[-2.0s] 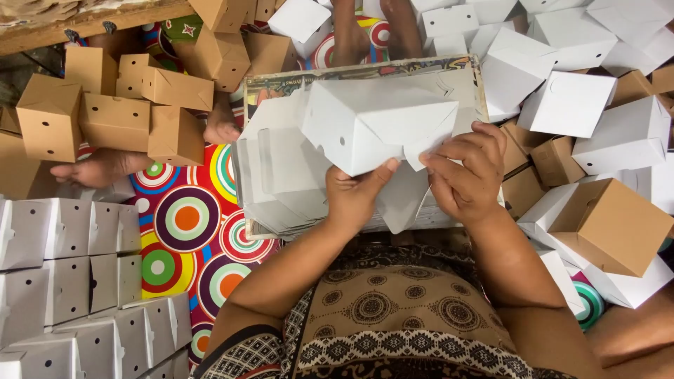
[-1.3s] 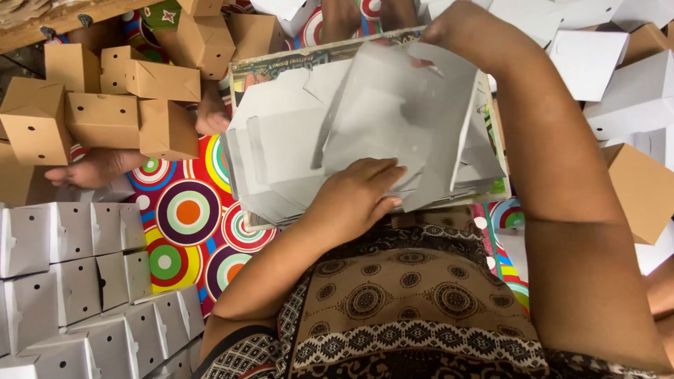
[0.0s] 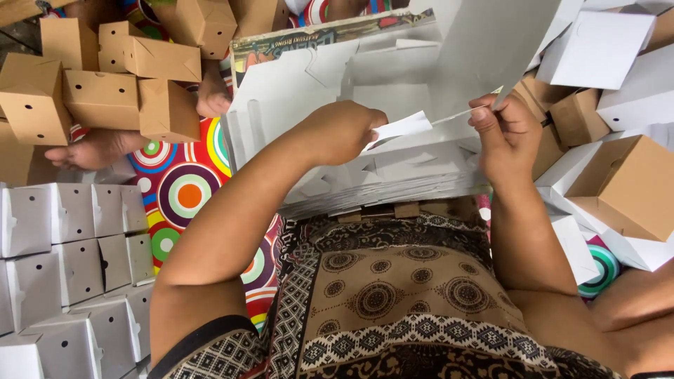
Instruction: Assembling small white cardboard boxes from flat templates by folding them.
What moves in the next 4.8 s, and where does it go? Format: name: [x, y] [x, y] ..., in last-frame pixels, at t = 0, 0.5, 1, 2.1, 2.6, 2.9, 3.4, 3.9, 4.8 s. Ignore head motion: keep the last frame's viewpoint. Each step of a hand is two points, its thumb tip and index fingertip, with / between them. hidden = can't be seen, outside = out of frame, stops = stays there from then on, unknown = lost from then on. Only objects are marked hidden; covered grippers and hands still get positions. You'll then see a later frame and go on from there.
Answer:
white cardboard box: [421, 79] [404, 94] [337, 64] [352, 123] [394, 121] [367, 114] [371, 133] [379, 120] [378, 119]
left hand: [368, 132]/[383, 125] [410, 135]/[416, 137] [390, 71]/[382, 79] [405, 119]/[394, 125] [435, 195]/[450, 153] [346, 167]/[335, 151] [325, 135]/[320, 108] [327, 141]/[334, 124] [361, 165]/[351, 127]
right hand: [474, 107]/[471, 105] [444, 127]/[446, 142] [416, 155]/[439, 122] [416, 123]/[410, 115] [424, 136]/[431, 130] [445, 113]/[470, 109] [425, 121]/[419, 126] [418, 129]/[416, 114] [399, 143]/[414, 98]

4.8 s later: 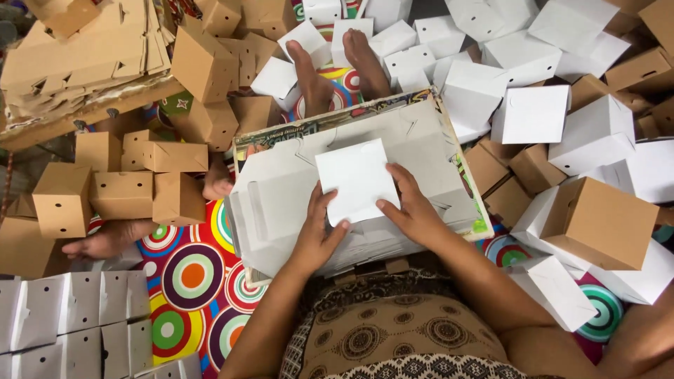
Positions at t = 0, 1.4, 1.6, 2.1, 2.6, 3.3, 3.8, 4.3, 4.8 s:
white cardboard box: hidden [346, 186] [345, 183] [347, 182] [347, 174] [340, 171] [323, 171] [336, 145] [323, 157]
left hand: [347, 221]/[336, 189] [366, 240]/[363, 219] [370, 235]/[371, 217] [368, 239]/[369, 215] [345, 185]/[350, 185] [360, 205]/[368, 207] [378, 183]/[384, 186] [327, 166]/[326, 164] [312, 174]/[304, 168]
right hand: [379, 200]/[387, 163] [439, 217]/[436, 209] [440, 217]/[434, 209] [441, 218]/[436, 208] [474, 191]/[459, 165] [402, 193]/[398, 198] [403, 192]/[398, 188] [373, 212]/[383, 194] [385, 192]/[372, 181]

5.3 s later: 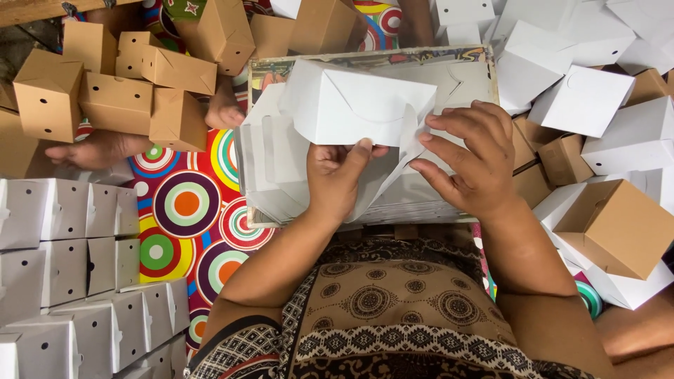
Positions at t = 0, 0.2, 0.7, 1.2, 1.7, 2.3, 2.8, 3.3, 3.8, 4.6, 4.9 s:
white cardboard box: [360, 111] [360, 112] [368, 120] [379, 121] [417, 152] [418, 146] [429, 127] [402, 116] [364, 102] [365, 126] [353, 158]
left hand: [366, 146]/[355, 131] [368, 149]/[355, 132] [373, 155]/[361, 133] [412, 176]/[411, 155] [365, 209]/[381, 188] [355, 190]/[372, 178] [362, 178]/[381, 175] [397, 166]/[408, 164] [383, 139]/[388, 139] [353, 132]/[345, 130] [377, 148]/[368, 138]
right hand: [410, 157]/[416, 136] [407, 162]/[412, 138] [417, 157]/[408, 160] [447, 126]/[438, 125] [443, 90]/[436, 86] [483, 201]/[471, 192] [449, 168]/[452, 169] [428, 170]/[423, 168] [422, 161]/[424, 146] [403, 168]/[395, 166] [418, 156]/[409, 152]

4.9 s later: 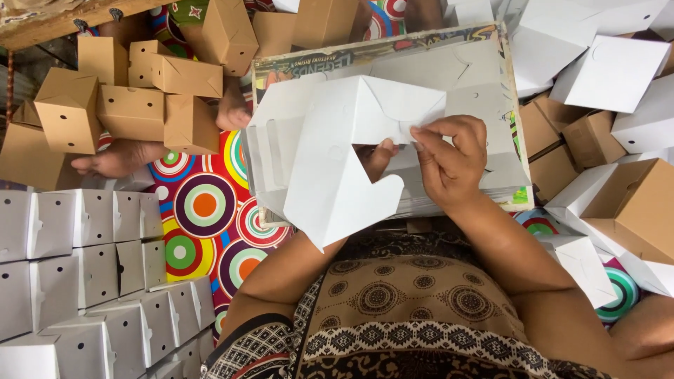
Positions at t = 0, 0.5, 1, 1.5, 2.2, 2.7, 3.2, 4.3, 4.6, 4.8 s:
white cardboard box: [353, 142] [404, 126] [391, 123] [385, 125] [385, 119] [387, 121] [385, 118] hidden hidden hidden
left hand: [377, 130]/[367, 120] [435, 187]/[437, 160] [340, 157]/[318, 119] [337, 144]/[334, 123] [347, 131]/[338, 113] [343, 134]/[346, 112] [360, 156]/[357, 117] [396, 194]/[393, 167] [398, 186]/[400, 168] [401, 184]/[398, 171]
right hand: [420, 136]/[409, 132] [436, 133]/[452, 129] [457, 115]/[452, 92] [435, 115]/[428, 115] [429, 116]/[424, 95] [423, 125]/[422, 106] [425, 141]/[422, 99] [593, 61]/[595, 44] [471, 182]/[464, 159] [473, 174]/[466, 165]

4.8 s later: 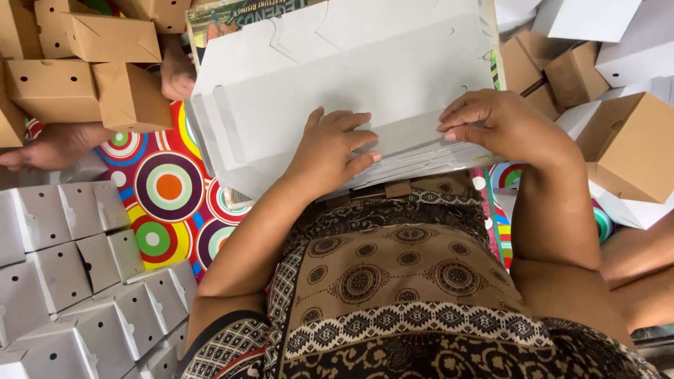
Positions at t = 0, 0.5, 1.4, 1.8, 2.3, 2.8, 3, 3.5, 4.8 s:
left hand: [377, 158]/[373, 143] [375, 165]/[375, 141] [366, 147]/[372, 144] [332, 124]/[336, 124] [323, 123]/[325, 123] [333, 144]/[334, 143] [350, 149]/[349, 149] [427, 149]/[432, 142] [356, 114]/[366, 121]
right hand: [453, 138]/[445, 129] [449, 138]/[444, 124] [457, 109]/[451, 106] [495, 154]/[482, 116] [481, 172]/[465, 138] [480, 146]/[468, 138] [477, 127]/[468, 127] [473, 132]/[465, 133] [468, 80]/[470, 83]

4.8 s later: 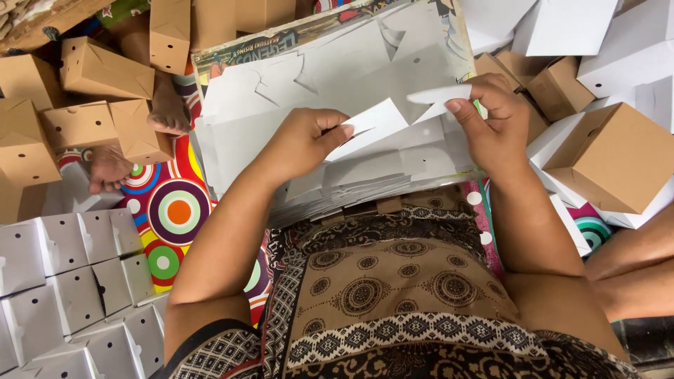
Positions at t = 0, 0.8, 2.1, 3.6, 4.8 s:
white cardboard box: [337, 105] [309, 107] [294, 79] [369, 90] [341, 87]
left hand: [342, 131]/[352, 137] [360, 141]/[371, 145] [302, 104]/[306, 92] [320, 155]/[336, 147] [376, 144]/[376, 137]
right hand: [447, 96]/[449, 98] [385, 133]/[383, 145] [355, 127]/[341, 124] [466, 74]/[464, 80] [394, 129]/[384, 135]

